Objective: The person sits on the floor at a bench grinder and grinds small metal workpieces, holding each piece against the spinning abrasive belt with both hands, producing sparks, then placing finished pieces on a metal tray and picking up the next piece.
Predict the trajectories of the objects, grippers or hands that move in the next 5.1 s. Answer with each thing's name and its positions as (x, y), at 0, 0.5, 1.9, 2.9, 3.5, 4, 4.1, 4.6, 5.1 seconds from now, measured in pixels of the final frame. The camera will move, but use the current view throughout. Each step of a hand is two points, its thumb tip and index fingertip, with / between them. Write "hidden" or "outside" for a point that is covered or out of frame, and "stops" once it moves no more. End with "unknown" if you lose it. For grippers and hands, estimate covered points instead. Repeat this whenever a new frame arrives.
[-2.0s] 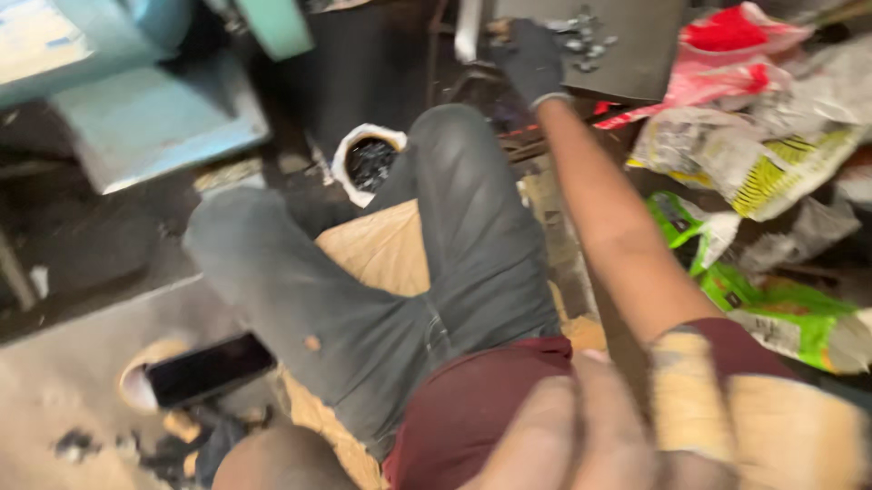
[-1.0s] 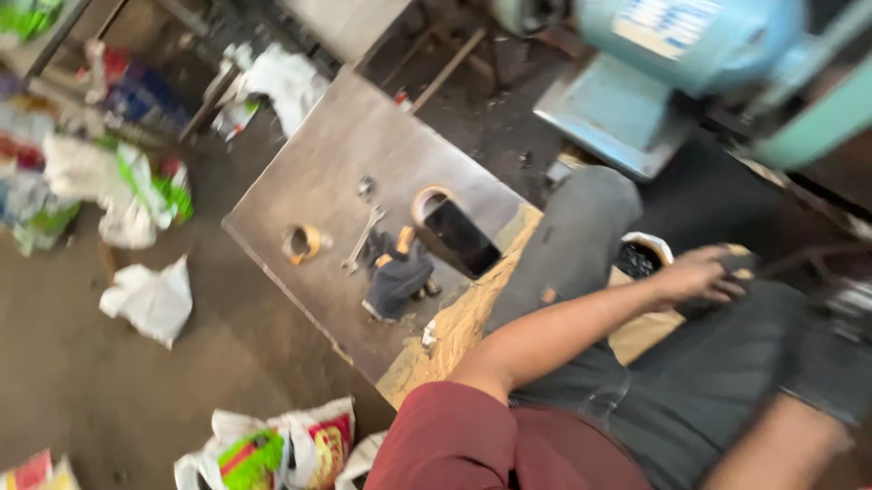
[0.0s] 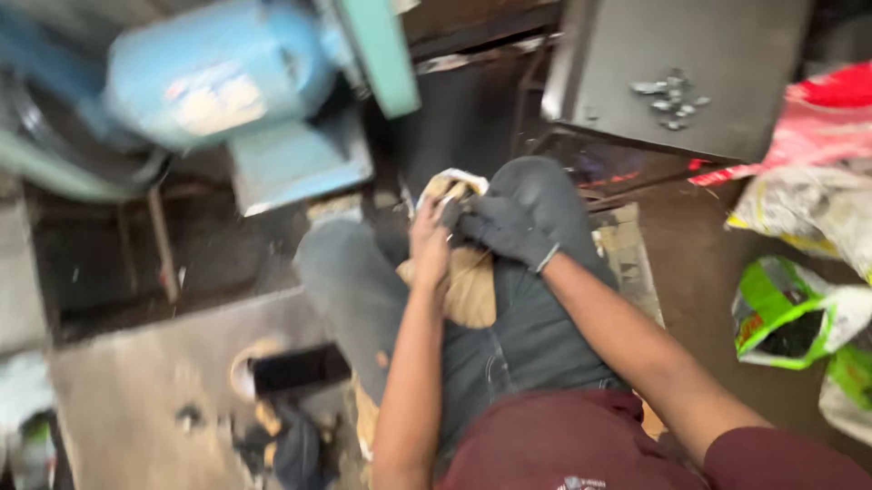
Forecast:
small metal workpiece: hidden (421, 151) (433, 169) (420, 151) (425, 153) (424, 137) (426, 132) (427, 151) (429, 171)
left hand: (450, 212)/(442, 180) (405, 177)/(409, 165) (408, 180)/(410, 176) (406, 165)/(398, 156) (404, 168)/(403, 159) (401, 165)/(420, 147) (401, 161)/(421, 145) (448, 191)/(440, 171) (423, 180)/(408, 147)
right hand: (461, 222)/(458, 214) (415, 162)/(422, 167) (438, 160)/(429, 153) (423, 159)/(425, 153) (423, 160)/(424, 139) (433, 110)/(428, 113) (434, 111)/(430, 112) (441, 175)/(444, 170) (435, 193)/(435, 185)

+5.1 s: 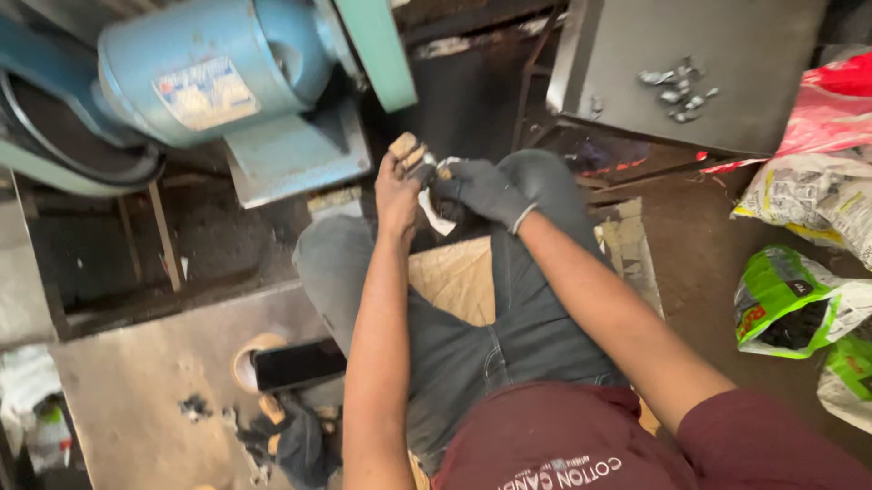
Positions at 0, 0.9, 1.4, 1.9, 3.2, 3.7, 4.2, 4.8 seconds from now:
small metal workpiece: (431, 162) (416, 136) (417, 138) (434, 156) (428, 157) (412, 142) (434, 148) (425, 123)
left hand: (424, 171)/(409, 137) (405, 169)/(414, 149) (412, 162)/(417, 140) (414, 172)/(416, 174) (411, 180)/(407, 163) (407, 163)/(400, 155) (412, 159)/(414, 153) (404, 157)/(419, 145)
right hand: (437, 185)/(436, 177) (418, 152)/(420, 157) (413, 141)/(413, 147) (435, 158)/(426, 142) (434, 168)/(437, 162) (423, 147)/(428, 140) (432, 150)/(433, 130) (439, 112)/(439, 105)

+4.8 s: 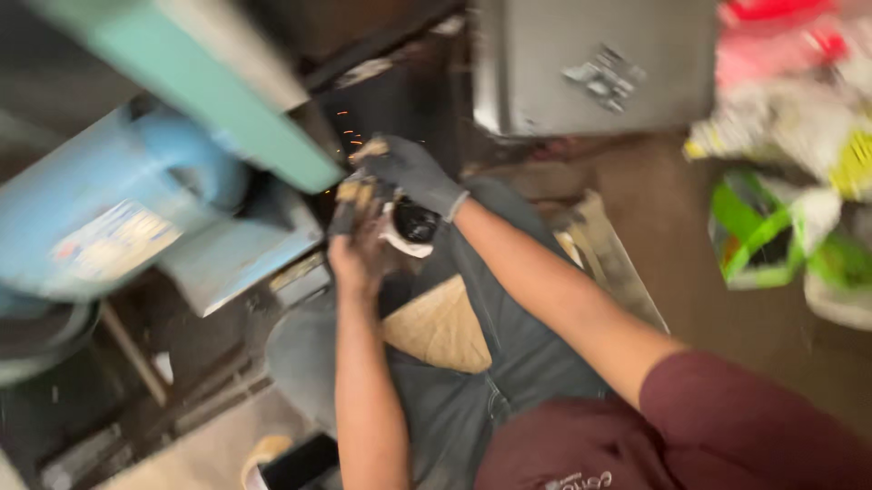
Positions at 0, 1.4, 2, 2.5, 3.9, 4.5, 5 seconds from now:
small metal workpiece: (360, 174) (361, 204) (366, 200) (359, 169) (355, 178) (365, 175) hidden
left hand: (349, 214)/(361, 195) (350, 217)/(355, 204) (364, 225)/(353, 210) (353, 206)/(357, 179) (353, 207)/(348, 196) (345, 206)/(359, 180) (377, 230)/(371, 211)
right hand: (370, 162)/(368, 152) (361, 219)/(369, 218) (378, 218)/(379, 194) (369, 162)/(361, 165) (365, 193)/(365, 182) (361, 152)/(361, 154) (504, 97)/(510, 75)

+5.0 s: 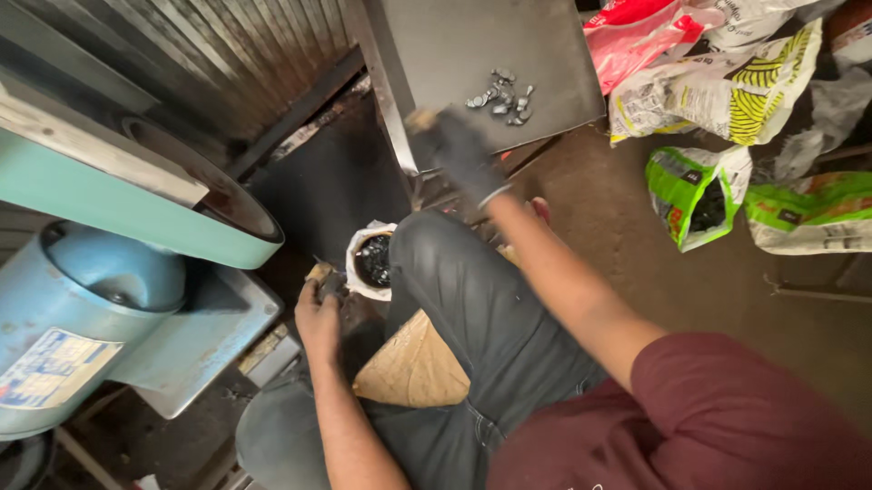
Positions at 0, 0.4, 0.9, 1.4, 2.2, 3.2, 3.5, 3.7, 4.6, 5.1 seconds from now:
small metal workpiece: hidden hidden (363, 267) (357, 282) (298, 251) (302, 256) (303, 257) (305, 250) (296, 260) (314, 253)
left hand: (332, 289)/(323, 272) (384, 278)/(372, 251) (376, 297)/(366, 265) (354, 294)/(328, 278) (301, 284)/(300, 260) (284, 305)/(290, 296) (301, 291)/(304, 274) (291, 278)/(300, 253) (296, 276)/(289, 274) (308, 282)/(297, 263)
right hand: (417, 139)/(416, 119) (453, 128)/(451, 116) (381, 277)/(361, 245) (370, 303)/(365, 294) (300, 265)/(314, 262) (316, 281)/(294, 274) (312, 253)/(311, 252) (294, 231)/(294, 237) (302, 263)/(306, 256) (315, 265)/(307, 243)

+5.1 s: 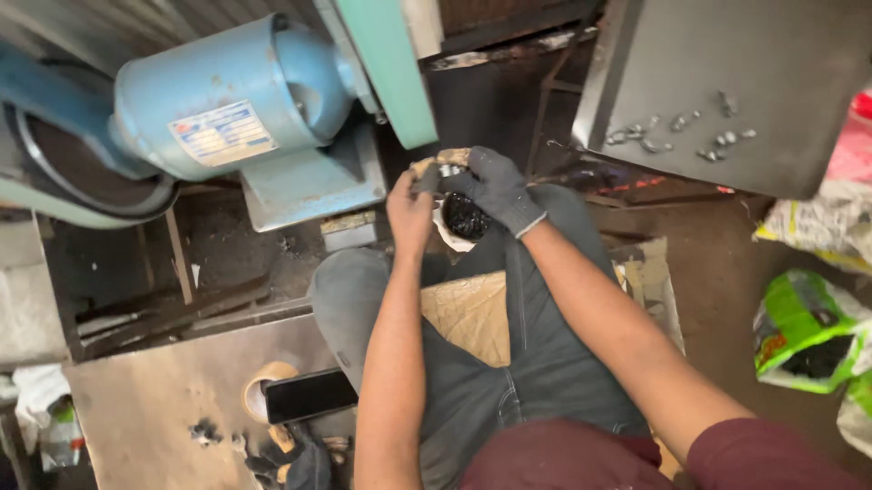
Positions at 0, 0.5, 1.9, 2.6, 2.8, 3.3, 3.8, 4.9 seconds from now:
small metal workpiece: (447, 169) (444, 150) hidden hidden hidden hidden hidden hidden
small metal workpiece: (617, 137) (617, 137) (464, 208) (435, 157) (442, 172) (433, 159) (450, 184) (431, 158)
left hand: (424, 191)/(424, 170) (414, 190)/(436, 161) (457, 204)/(440, 179) (421, 194)/(424, 169) (425, 210)/(434, 183) (431, 186)/(433, 167) (429, 186)/(428, 181) (421, 176)/(415, 171)
right hand: (447, 179)/(450, 156) (449, 132)/(448, 128) (465, 222)/(460, 192) (431, 166)/(434, 173) (440, 193)/(446, 191) (433, 175)/(433, 170) (456, 170)/(448, 161) (435, 174)/(440, 165)

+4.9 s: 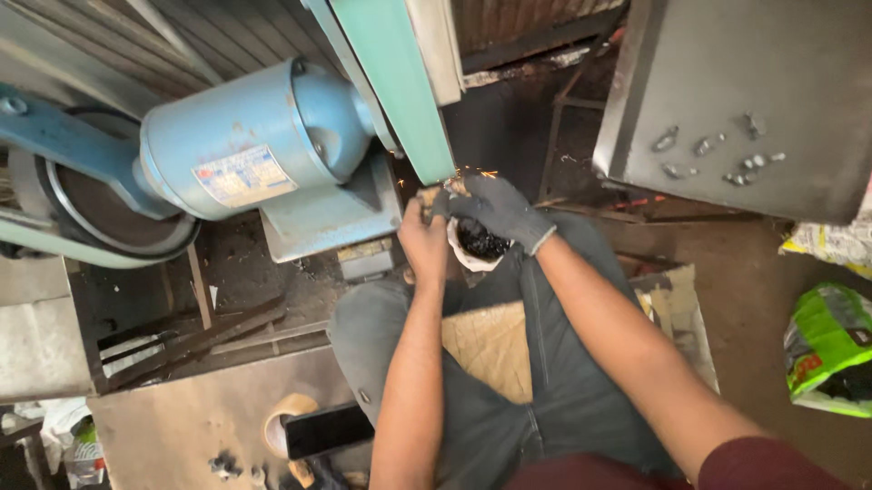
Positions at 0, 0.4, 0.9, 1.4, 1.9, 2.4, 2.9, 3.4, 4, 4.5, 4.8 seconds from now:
small metal workpiece: (448, 188) (456, 187) (461, 175) hidden hidden hidden hidden hidden hidden hidden hidden
small metal workpiece: (665, 139) (665, 139) (665, 139) (665, 139) (574, 181) (473, 228) (448, 188) (458, 204) (473, 217) (460, 176) (467, 214)
left hand: (438, 202)/(431, 197) (443, 201)/(441, 189) (444, 206)/(450, 185) (444, 225)/(447, 211) (489, 232)/(492, 202) (440, 243)/(415, 203) (436, 221)/(441, 204) (446, 227)/(449, 206) (450, 226)/(449, 222) (434, 198)/(449, 176) (447, 224)/(444, 202)
right hand: (451, 202)/(457, 192) (457, 200)/(459, 186) (471, 168)/(466, 164) (545, 157)/(551, 145) (550, 170)/(556, 148) (462, 249)/(459, 232) (447, 198)/(456, 206) (460, 222)/(469, 216) (469, 222)/(462, 200) (470, 155)/(462, 155) (469, 219)/(470, 202)

